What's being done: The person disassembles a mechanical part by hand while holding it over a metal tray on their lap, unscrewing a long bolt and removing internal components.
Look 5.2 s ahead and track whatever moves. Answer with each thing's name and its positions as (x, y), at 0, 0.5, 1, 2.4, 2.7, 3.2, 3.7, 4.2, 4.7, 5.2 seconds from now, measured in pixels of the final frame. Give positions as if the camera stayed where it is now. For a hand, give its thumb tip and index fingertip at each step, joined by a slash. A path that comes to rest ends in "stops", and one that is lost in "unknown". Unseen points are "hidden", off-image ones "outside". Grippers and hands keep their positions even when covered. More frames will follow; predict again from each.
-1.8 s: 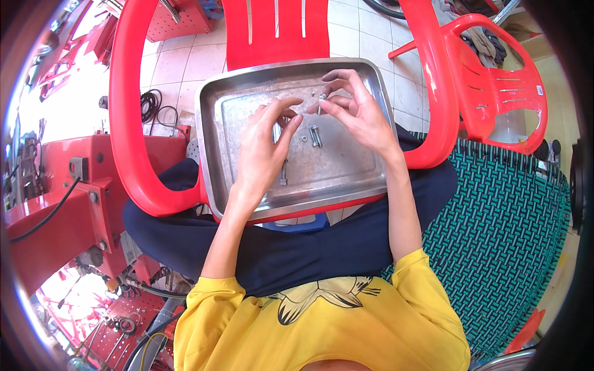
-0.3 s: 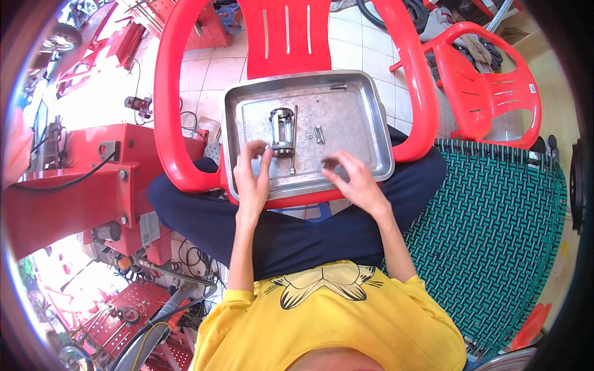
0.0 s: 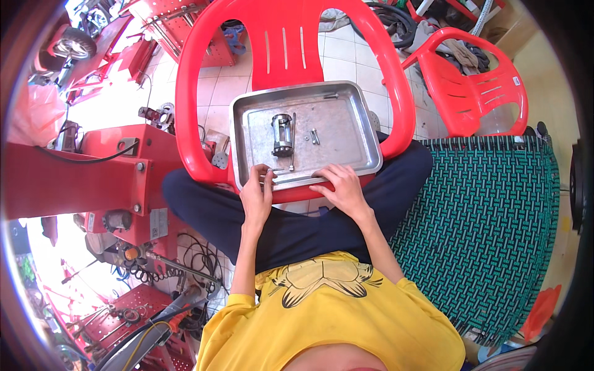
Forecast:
short silver bolt with nut: hidden hidden hidden (319, 126) (312, 120) (305, 117) (312, 119) (310, 117) (316, 116) (309, 126)
left hand: (269, 173)/(265, 170) (264, 181)/(261, 178) (304, 153)/(302, 145) (313, 124)/(311, 138) (305, 117)/(308, 128) (300, 117)/(300, 123) (302, 118)/(301, 120) (299, 116)/(300, 117) (301, 117)/(304, 118) (297, 119)/(305, 119)
right hand: (317, 186)/(319, 175) (320, 196)/(321, 187) (313, 143)/(312, 147) (322, 127)/(321, 119) (316, 125)/(314, 111) (323, 120)/(324, 100) (331, 118)/(329, 100) (335, 118)/(331, 104) (323, 112)/(325, 108) (312, 122)/(320, 116)

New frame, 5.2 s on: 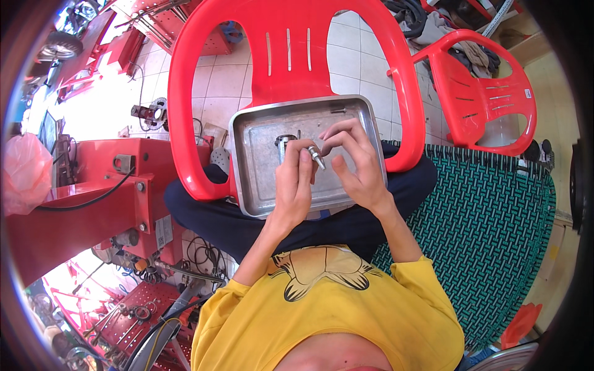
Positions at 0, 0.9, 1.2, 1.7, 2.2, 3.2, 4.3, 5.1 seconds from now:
left hand: (305, 151)/(313, 149) (307, 158)/(312, 170) (310, 157)/(315, 164) (314, 161)/(316, 163) (312, 161)/(314, 163) (304, 162)/(307, 165) (300, 165)/(301, 165) (315, 187)/(310, 178)
right hand: (322, 160)/(329, 150) (318, 167)/(321, 153) (321, 160)/(327, 151) (323, 164)/(326, 151) (324, 161)/(329, 153) (327, 158)/(325, 149) (331, 159)/(336, 140) (325, 101)/(323, 100)

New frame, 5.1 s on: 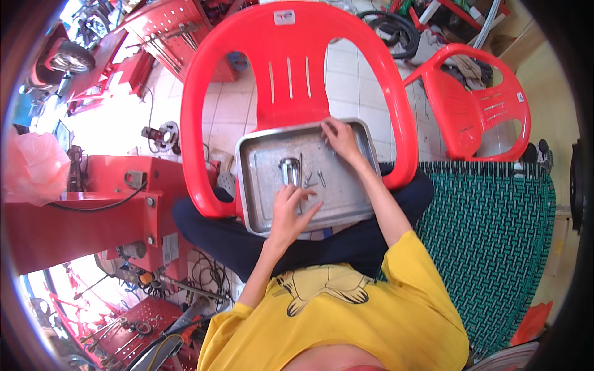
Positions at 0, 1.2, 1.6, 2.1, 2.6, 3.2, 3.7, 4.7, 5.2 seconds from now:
left hand: (316, 205)/(311, 197) (322, 145)/(307, 116) (275, 178)/(266, 170) (291, 191)/(277, 177) (287, 185)/(265, 167) (280, 190)/(265, 175) (211, 334)/(216, 319) outside (213, 267)/(198, 264)
right hand: (324, 126)/(323, 125) (324, 122)/(312, 108) (341, 160)/(340, 151) (297, 205)/(304, 183) (301, 204)/(303, 191) (319, 198)/(318, 188) (463, 331)/(448, 331) outside (488, 211)/(483, 204)

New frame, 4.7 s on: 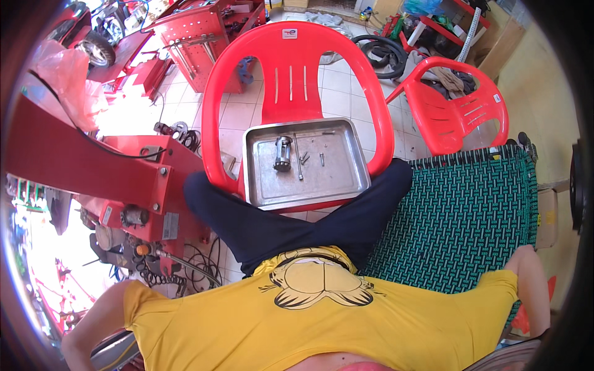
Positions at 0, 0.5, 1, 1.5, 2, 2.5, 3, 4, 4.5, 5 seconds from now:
left hand: (168, 357)/(162, 361) (215, 206)/(202, 204) (225, 94)/(204, 82) (218, 105)/(202, 87) (218, 104)/(203, 88) (216, 104)/(203, 90) (215, 102)/(203, 88) (278, 136)/(266, 131) (282, 149)/(271, 142) (279, 148)/(272, 136)
right hand: (463, 367)/(464, 360) (449, 151)/(444, 148) (348, 72)/(366, 55) (354, 84)/(365, 66) (356, 83)/(366, 66) (357, 83)/(368, 67) (355, 81)/(370, 65) (305, 146)/(304, 133) (310, 158)/(312, 149) (309, 156)/(312, 149)

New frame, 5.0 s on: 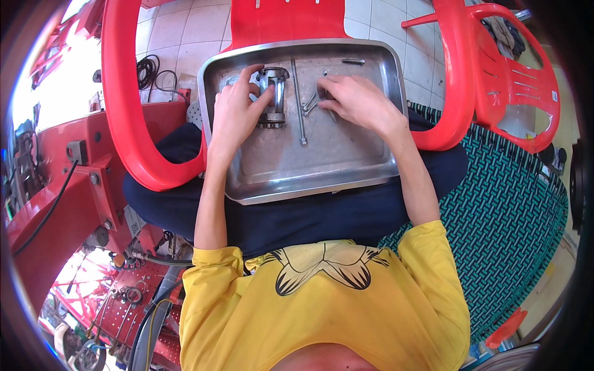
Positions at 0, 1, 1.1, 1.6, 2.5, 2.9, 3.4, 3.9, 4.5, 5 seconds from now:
cylindrical metal cage part with sprocket: (272, 97) (218, 83) (221, 83) (217, 85) (213, 98) (220, 99) (227, 107) (229, 128) (297, 155) (326, 91)
long steel bolt: (299, 102) (286, 113) (276, 131) (271, 115) (290, 111) (288, 110) (288, 116) (301, 122) hidden hidden
left hand: (272, 88)/(260, 66) (208, 64)/(224, 57) (211, 67)/(227, 62) (207, 68)/(222, 62) (192, 82)/(207, 72) (196, 82)/(212, 73) (206, 88)/(218, 79) (226, 104)/(220, 96) (299, 107)/(302, 92) (325, 66)/(329, 56)
right hand: (323, 101)/(330, 90) (284, 115)/(290, 108) (276, 133)/(280, 122) (278, 124)/(283, 118) (284, 109)/(288, 110) (284, 110)/(288, 109) (283, 119)/(283, 115) (285, 131)/(283, 117) (313, 133)/(302, 112) (312, 120)/(316, 83)

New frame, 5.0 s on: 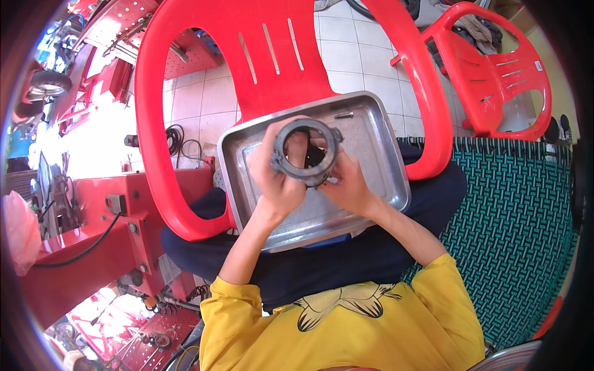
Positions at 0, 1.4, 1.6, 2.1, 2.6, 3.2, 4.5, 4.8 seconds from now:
cylindrical metal cage part with sprocket: (306, 151) (283, 178) (295, 178) (315, 169) (323, 163) (311, 171) (297, 168) (304, 170)
left hand: (301, 132)/(306, 123) (278, 158)/(285, 146) (291, 156)/(294, 147) (304, 154)/(308, 142) (295, 160)/(308, 136) (296, 212)/(285, 142) (293, 200)/(283, 135) (309, 204)/(296, 137)
right hand: (313, 175)/(309, 144) (307, 188)/(304, 157) (309, 184)/(307, 148) (319, 180)/(311, 146) (315, 177)/(310, 152) (311, 185)/(309, 165) (328, 162)/(332, 145) (327, 158)/(331, 148)

